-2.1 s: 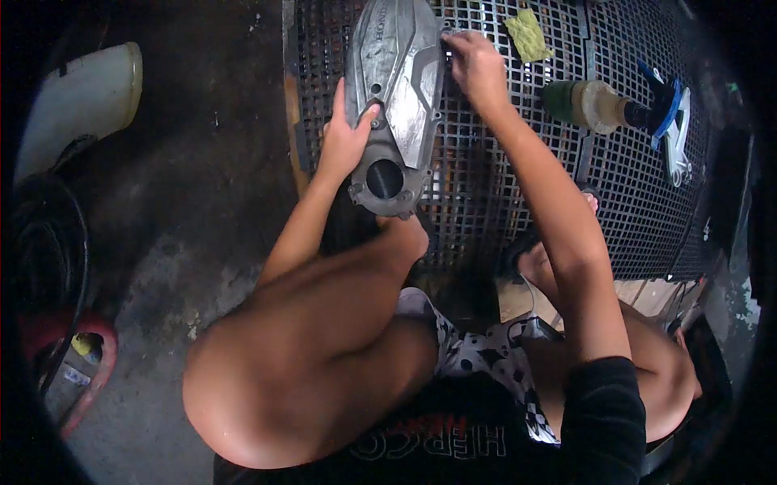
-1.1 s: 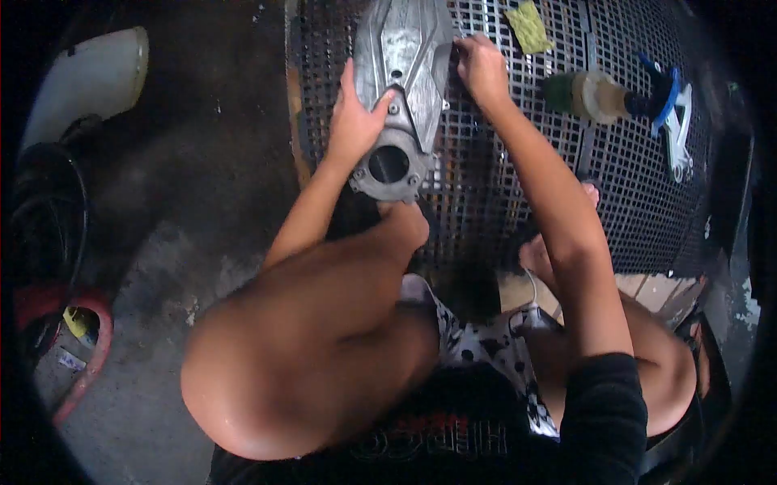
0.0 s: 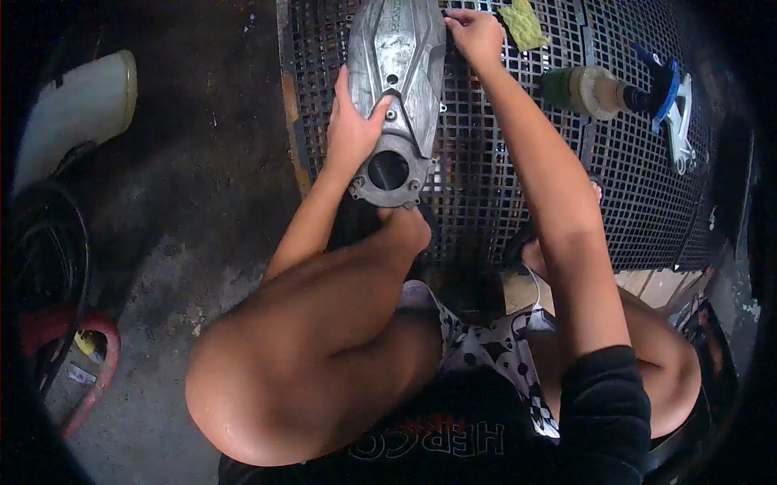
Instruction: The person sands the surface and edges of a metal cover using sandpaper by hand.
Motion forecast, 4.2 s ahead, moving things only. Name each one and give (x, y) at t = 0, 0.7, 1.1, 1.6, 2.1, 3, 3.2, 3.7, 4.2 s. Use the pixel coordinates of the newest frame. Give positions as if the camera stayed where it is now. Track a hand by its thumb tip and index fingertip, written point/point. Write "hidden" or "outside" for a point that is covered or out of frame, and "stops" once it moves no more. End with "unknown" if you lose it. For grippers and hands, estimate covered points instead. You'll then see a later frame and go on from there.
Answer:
right hand: (442, 15)/(447, 7) (450, 26)/(448, 21) (453, 8)/(454, 3) (443, 13)/(452, 14) (446, 18)/(457, 21) (449, 15)/(457, 14) (445, 13)/(451, 12) (455, 13)/(465, 13) (456, 19)/(464, 23)

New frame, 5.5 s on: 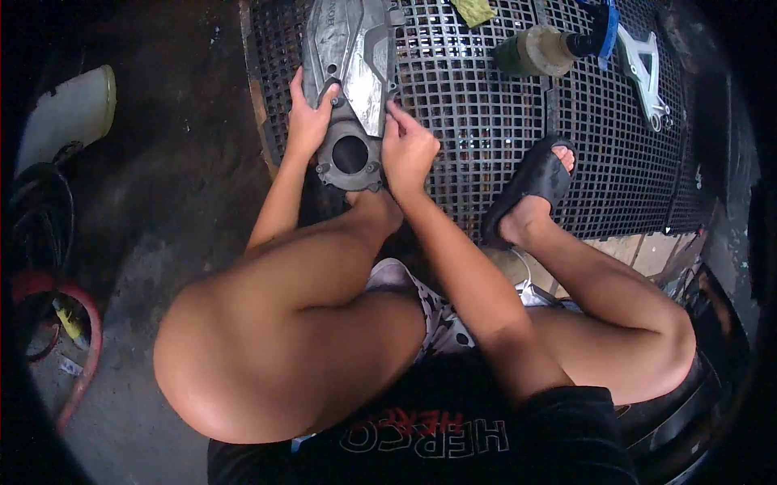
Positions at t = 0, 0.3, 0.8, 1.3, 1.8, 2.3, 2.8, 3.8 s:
small piece of sandpaper: (390, 102) (391, 91) (384, 110) (390, 97) (396, 108) (391, 105) (390, 108) (389, 122)
right hand: (394, 113)/(392, 101) (393, 100)/(394, 88) (385, 119)/(387, 103) (392, 112)/(391, 96) (403, 118)/(401, 103) (398, 115)/(395, 103) (398, 118)/(393, 106) (403, 128)/(396, 119)

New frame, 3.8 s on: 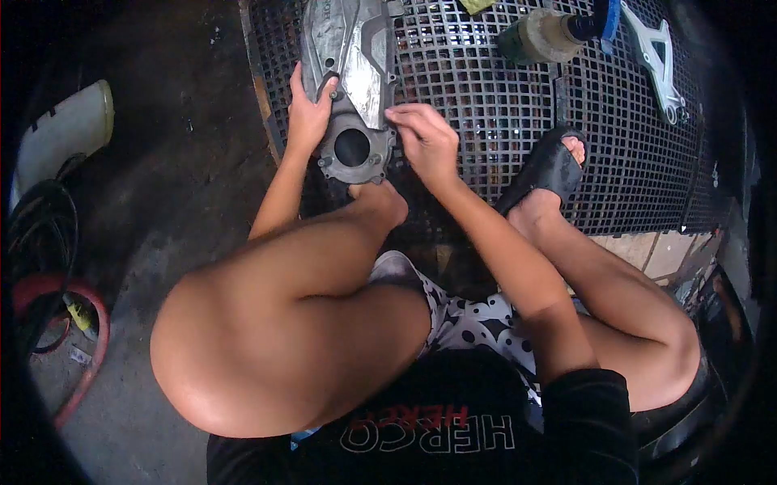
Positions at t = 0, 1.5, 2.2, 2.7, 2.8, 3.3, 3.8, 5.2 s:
small piece of sandpaper: (387, 114) (393, 97) (395, 107) (394, 96) (393, 106) (393, 102) (395, 114) (394, 99)
right hand: (402, 120)/(394, 110) (402, 98)/(400, 91) (396, 105)/(401, 100) (395, 97)/(399, 92) (393, 105)/(400, 101) (390, 101)/(398, 98) (395, 111)/(402, 109) (393, 102)/(398, 99)

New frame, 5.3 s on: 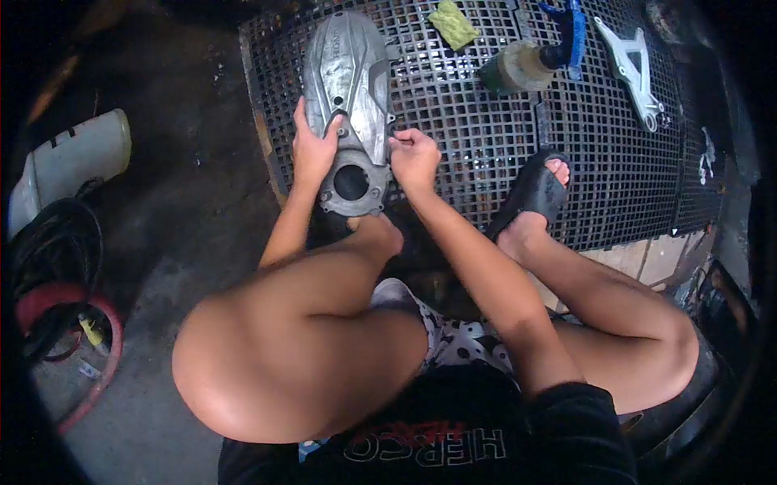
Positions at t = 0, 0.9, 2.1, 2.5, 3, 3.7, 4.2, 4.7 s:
small piece of sandpaper: (391, 138) (384, 114) (401, 124) (392, 125) (386, 130) (384, 136) (387, 129) (380, 157)
right hand: (391, 137)/(395, 134) (388, 113)/(391, 111) (407, 125)/(407, 122) (398, 128)/(396, 120) (396, 131)/(390, 124) (394, 140)/(390, 134) (397, 131)/(391, 125) (395, 155)/(385, 151)

